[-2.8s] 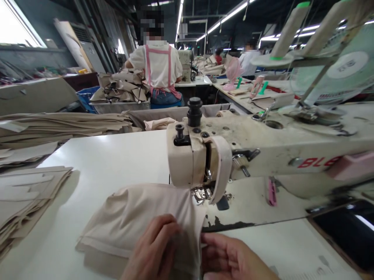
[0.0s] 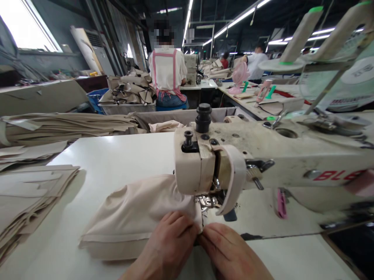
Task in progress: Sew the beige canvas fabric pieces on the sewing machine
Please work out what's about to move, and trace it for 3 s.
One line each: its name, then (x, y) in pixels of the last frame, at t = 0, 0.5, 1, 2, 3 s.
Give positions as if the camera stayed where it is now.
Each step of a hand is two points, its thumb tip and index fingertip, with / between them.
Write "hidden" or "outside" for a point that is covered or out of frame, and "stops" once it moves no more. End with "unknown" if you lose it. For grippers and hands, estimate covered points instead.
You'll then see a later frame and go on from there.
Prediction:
beige canvas fabric piece: (143, 214) (145, 196) stops
right hand: (210, 247)/(197, 235) (221, 230)/(199, 211) (219, 231)/(199, 213) (220, 226)/(200, 209) (225, 228)/(207, 211)

